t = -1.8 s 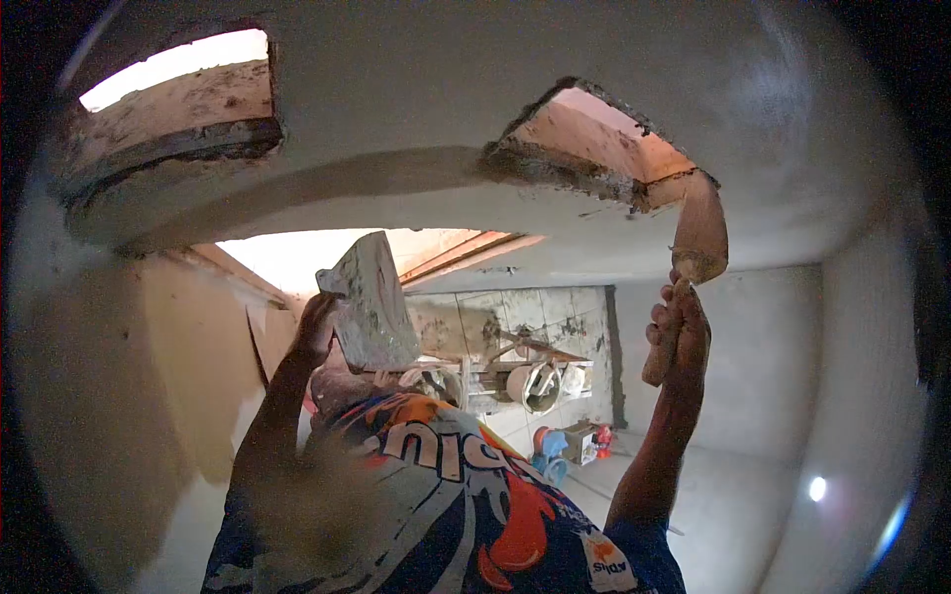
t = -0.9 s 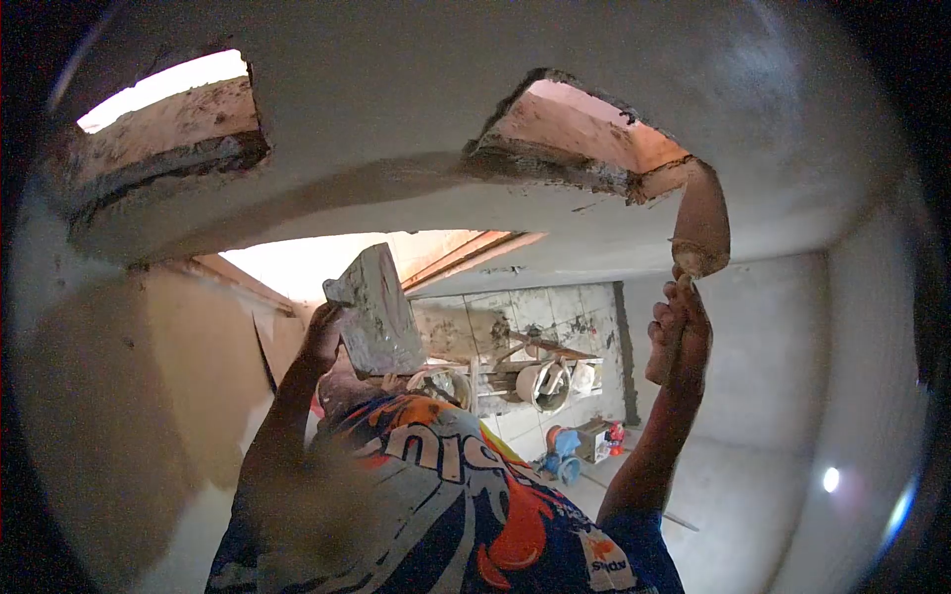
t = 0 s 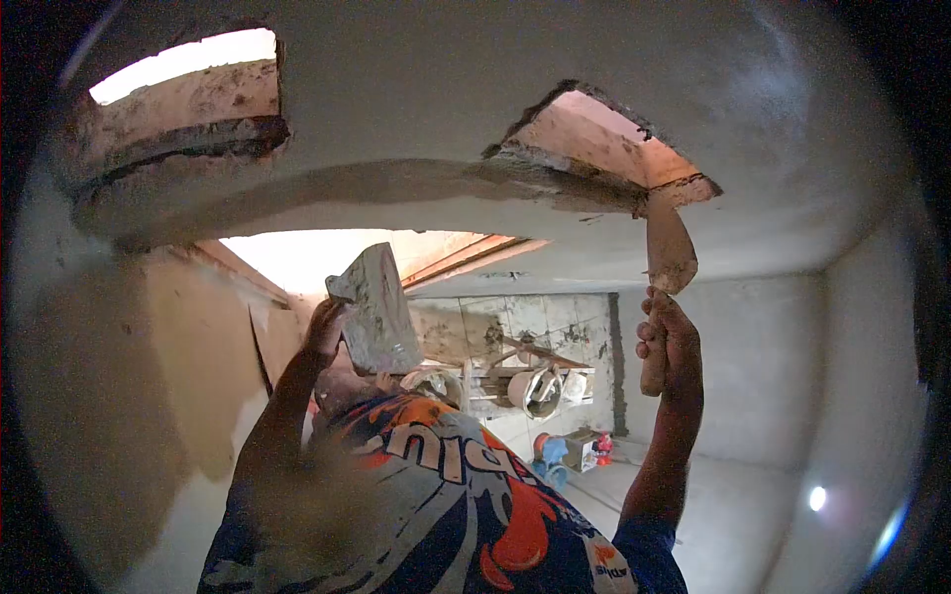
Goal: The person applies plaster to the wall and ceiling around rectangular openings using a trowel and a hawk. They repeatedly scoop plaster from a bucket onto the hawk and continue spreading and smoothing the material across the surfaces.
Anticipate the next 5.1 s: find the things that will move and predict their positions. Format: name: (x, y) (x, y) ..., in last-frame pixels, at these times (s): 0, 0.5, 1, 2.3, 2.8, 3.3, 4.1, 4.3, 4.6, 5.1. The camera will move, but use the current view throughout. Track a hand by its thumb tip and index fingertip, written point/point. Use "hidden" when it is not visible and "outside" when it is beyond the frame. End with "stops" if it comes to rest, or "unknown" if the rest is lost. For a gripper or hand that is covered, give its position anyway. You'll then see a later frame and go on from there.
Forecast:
pointed metal trowel: (666, 279) (702, 279) (703, 279) (682, 238) (678, 236) (624, 244) (598, 255) (583, 280) (579, 285) (633, 199)
rectangular plastering hawk: (377, 309) (364, 310) (373, 311) (348, 361) (355, 376) (351, 369) (338, 373) (341, 382) (350, 368) (342, 378)
left hand: (346, 320)/(348, 303) (330, 302)/(341, 304) (348, 307)/(351, 300) (316, 369)/(318, 349) (322, 374)/(325, 361) (326, 372)/(325, 353) (319, 392)/(316, 374) (320, 394)/(311, 376) (321, 374)/(325, 358) (321, 389)/(318, 375)
right hand: (662, 294)/(650, 290) (702, 295)/(689, 283) (698, 302)/(686, 291) (679, 266)/(674, 265) (681, 262)/(675, 261) (615, 269)/(603, 272) (594, 265)/(579, 264) (571, 293)/(557, 292) (563, 324)/(555, 317) (635, 246)/(644, 231)

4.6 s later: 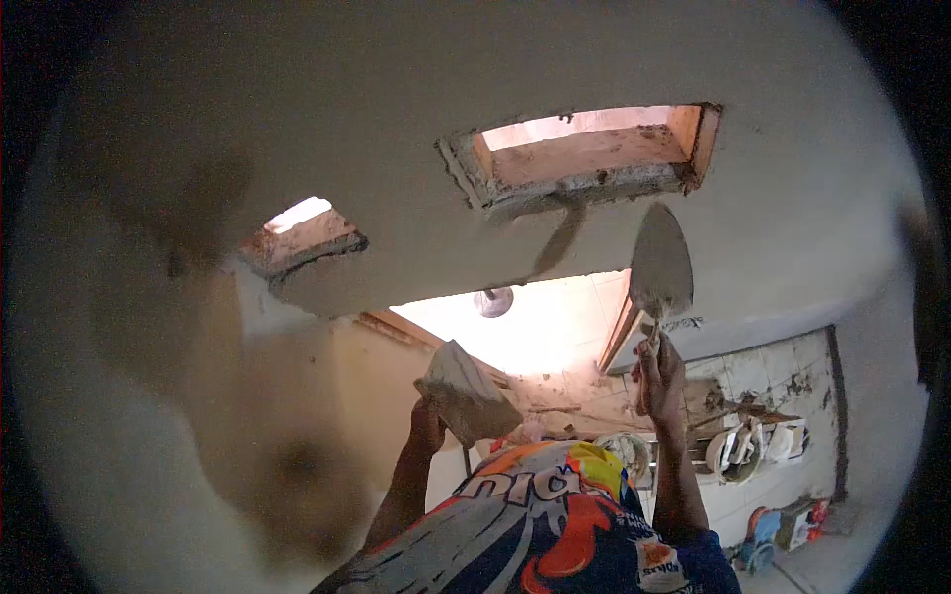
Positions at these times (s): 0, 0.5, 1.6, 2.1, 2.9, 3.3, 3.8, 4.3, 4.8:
pointed metal trowel: (661, 294) (596, 176) (615, 349) (590, 427) (601, 467) (599, 464) (606, 410) (610, 253) (609, 136)
rectangular plastering hawk: (467, 395) (460, 402) (494, 398) (525, 391) (499, 419) (490, 428) (506, 408) (448, 386) (412, 408)
left hand: (437, 394)/(447, 386) (439, 407)/(442, 399) (467, 404)/(474, 394) (502, 366)/(507, 371) (491, 405)/(496, 399) (479, 410)/(485, 406) (490, 393)/(493, 397) (430, 380)/(435, 373) (389, 400)/(395, 384)
right hand: (649, 340)/(647, 336) (627, 219)/(632, 199) (627, 411)/(625, 400) (592, 471)/(594, 459) (598, 486)/(602, 482) (597, 484)/(601, 479) (598, 478)/(608, 479) (595, 309)/(594, 289) (570, 198)/(594, 177)

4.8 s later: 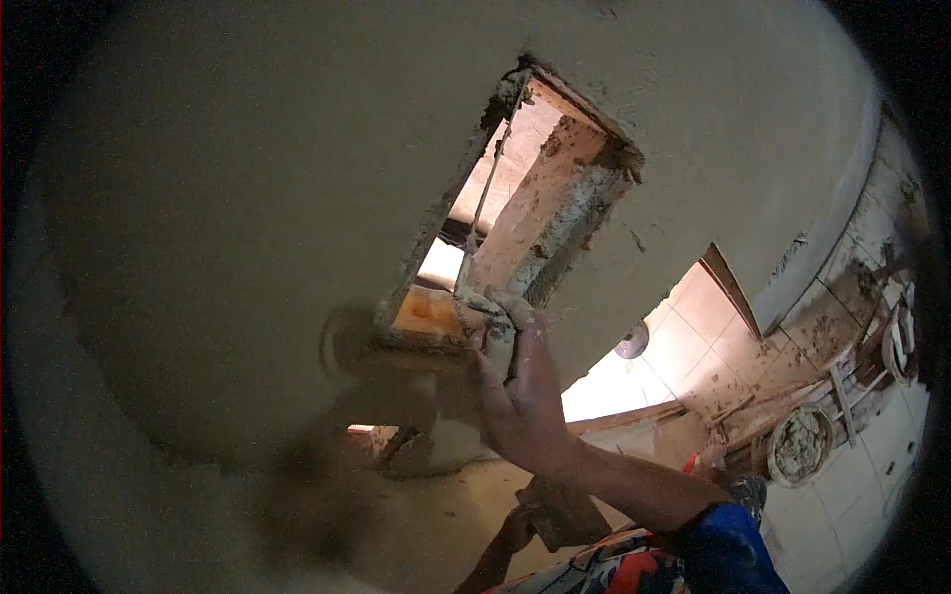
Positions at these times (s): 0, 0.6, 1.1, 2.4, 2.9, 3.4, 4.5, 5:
pointed metal trowel: (474, 241) (451, 302) (462, 277) (424, 360) (397, 374) (415, 391) (434, 472) (500, 454)
rectangular plastering hawk: (565, 514) (568, 525) (564, 514) (576, 520) (570, 525) hidden (535, 477) (577, 474)
left hand: (540, 517)/(541, 501) (539, 506)/(545, 499) (537, 508)/(545, 505) (545, 501)/(555, 498) (540, 504)/(551, 501) (536, 508)/(545, 504) (549, 496)/(555, 484) (548, 479)/(559, 468)
right hand: (482, 352)/(498, 297) (474, 412)/(476, 365) (496, 374)/(495, 320) (467, 463)/(457, 423) (438, 484)/(424, 442) (443, 481)/(428, 470) (462, 537)/(462, 504) (531, 496)/(532, 470)

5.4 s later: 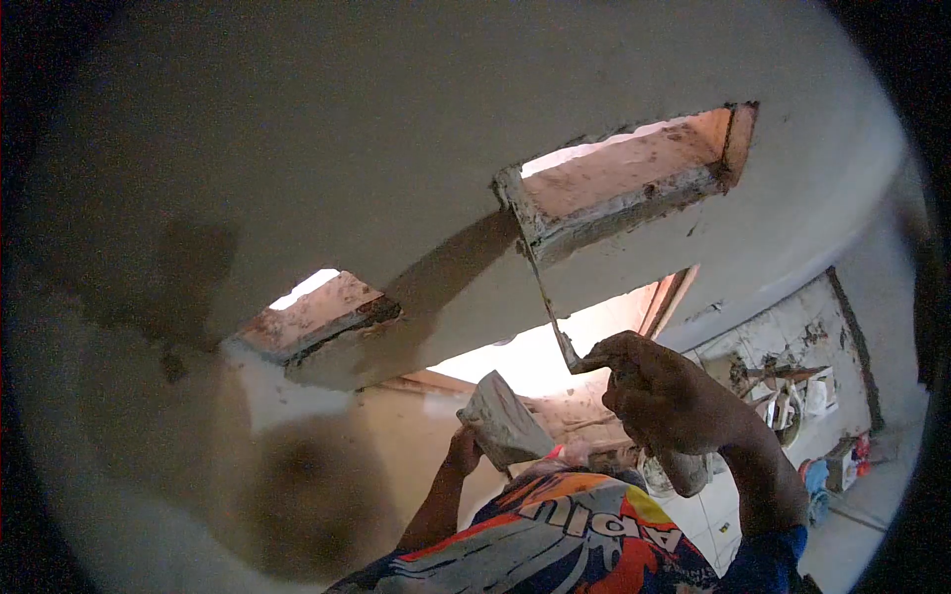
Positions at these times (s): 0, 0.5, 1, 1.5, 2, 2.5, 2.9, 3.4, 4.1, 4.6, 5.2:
pointed metal trowel: (562, 339) (566, 361) (402, 331) (399, 309) (387, 341) (538, 423) (584, 375) (607, 417) (446, 381) (393, 359) (426, 353)
rectangular plastering hawk: (504, 420) (496, 419) (467, 463) (469, 458) (468, 462) (491, 419) (459, 412) (468, 433) (449, 500) (430, 483) (452, 465)
left hand: (484, 429)/(487, 418) (466, 419)/(474, 409) (441, 449)/(446, 440) (446, 457)/(449, 444) (449, 440)/(457, 430) (459, 420)/(470, 410) (439, 428)/(441, 413) (441, 448)/(450, 434) (428, 510)/(437, 497) (408, 485)/(421, 477) (427, 468)/(437, 461)
right hand: (613, 393)/(596, 367) (564, 404)/(570, 406) (431, 377)/(443, 367) (425, 357)/(439, 346) (429, 394)/(441, 366) (578, 428)/(580, 419) (616, 416)/(615, 409) (627, 438)/(627, 426) (485, 408)/(484, 395) (433, 384)/(426, 368) (465, 397)/(464, 376)

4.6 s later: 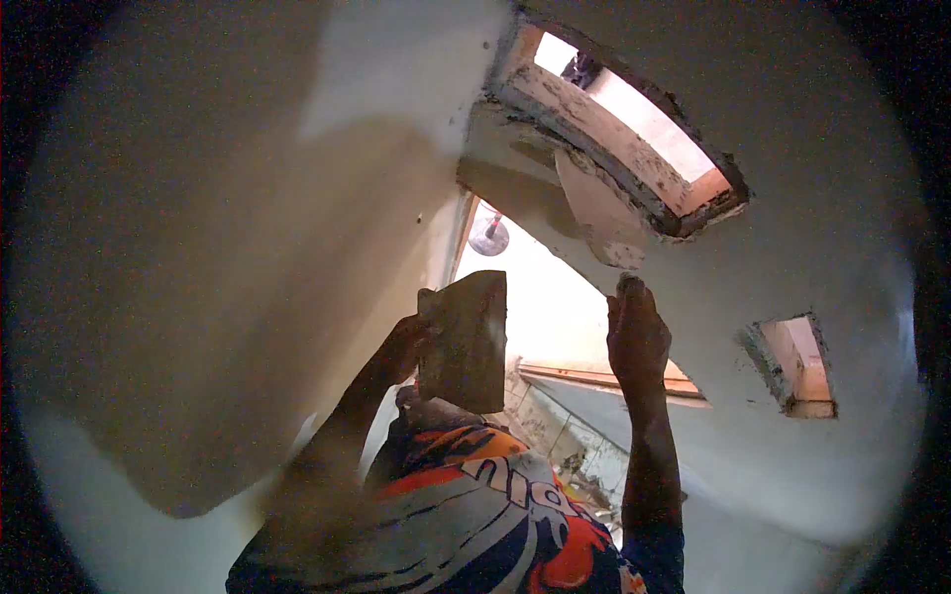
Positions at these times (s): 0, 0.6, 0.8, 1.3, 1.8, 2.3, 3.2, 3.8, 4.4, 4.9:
pointed metal trowel: (612, 238) (666, 287) (670, 280) (704, 321) (614, 431) (625, 448) (632, 296) (524, 191) (554, 169) (629, 248)
rectangular plastering hawk: (464, 342) (476, 337) (478, 334) (465, 300) (518, 162) (646, 315) (491, 303) (454, 328) stops
left hand: (442, 322)/(453, 323) (452, 315)/(458, 316) (460, 307)/(470, 310) (446, 297)/(449, 290) (552, 229)/(553, 187) (612, 346)/(626, 320) (472, 299)/(484, 287) (431, 309)/(441, 305) (443, 313)/(453, 308) (445, 319)/(454, 312)
right hand: (618, 297)/(630, 282) (657, 348)/(671, 336) (656, 343)/(671, 329) (663, 369)/(673, 353) (579, 455)/(580, 457) (588, 474)/(583, 473) (603, 347)/(599, 335) (516, 235)/(503, 238) (571, 232)/(577, 216) (633, 303)/(643, 288)

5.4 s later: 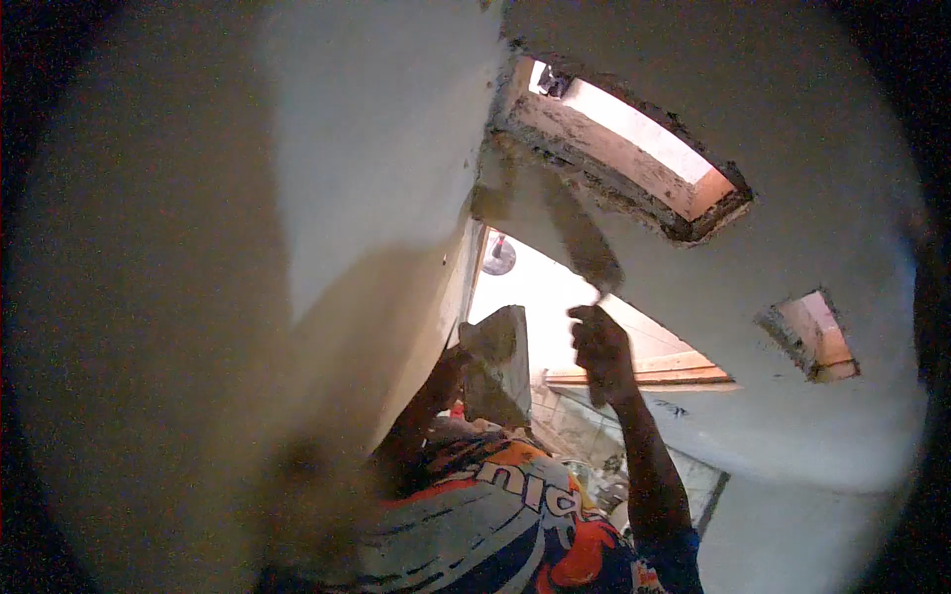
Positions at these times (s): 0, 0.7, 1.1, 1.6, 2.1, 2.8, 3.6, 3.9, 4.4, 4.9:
pointed metal trowel: (597, 267) (664, 315) (594, 251) (617, 247) (684, 297) (650, 265) (568, 206) (633, 245) (710, 335) (611, 456)
rectangular plastering hawk: (495, 365) (488, 364) (488, 367) (482, 363) (486, 365) (484, 364) (482, 365) (481, 365) (486, 367) (472, 216)
left hand: (472, 354)/(478, 342) (468, 358)/(474, 351) (467, 348)/(477, 344) (461, 348)/(470, 346) (461, 348)/(471, 346) (463, 346)/(472, 344) (460, 346)/(471, 344) (449, 350)/(460, 348) (458, 353)/(466, 347) (488, 248)/(460, 221)
right hand: (579, 326)/(573, 315) (649, 350)/(635, 347) (609, 302)/(617, 293) (633, 299)/(639, 286) (675, 350)/(688, 336) (660, 319)/(669, 304) (597, 265)/(604, 249) (650, 306)/(658, 291) (695, 391)/(705, 378) (590, 480)/(595, 478)

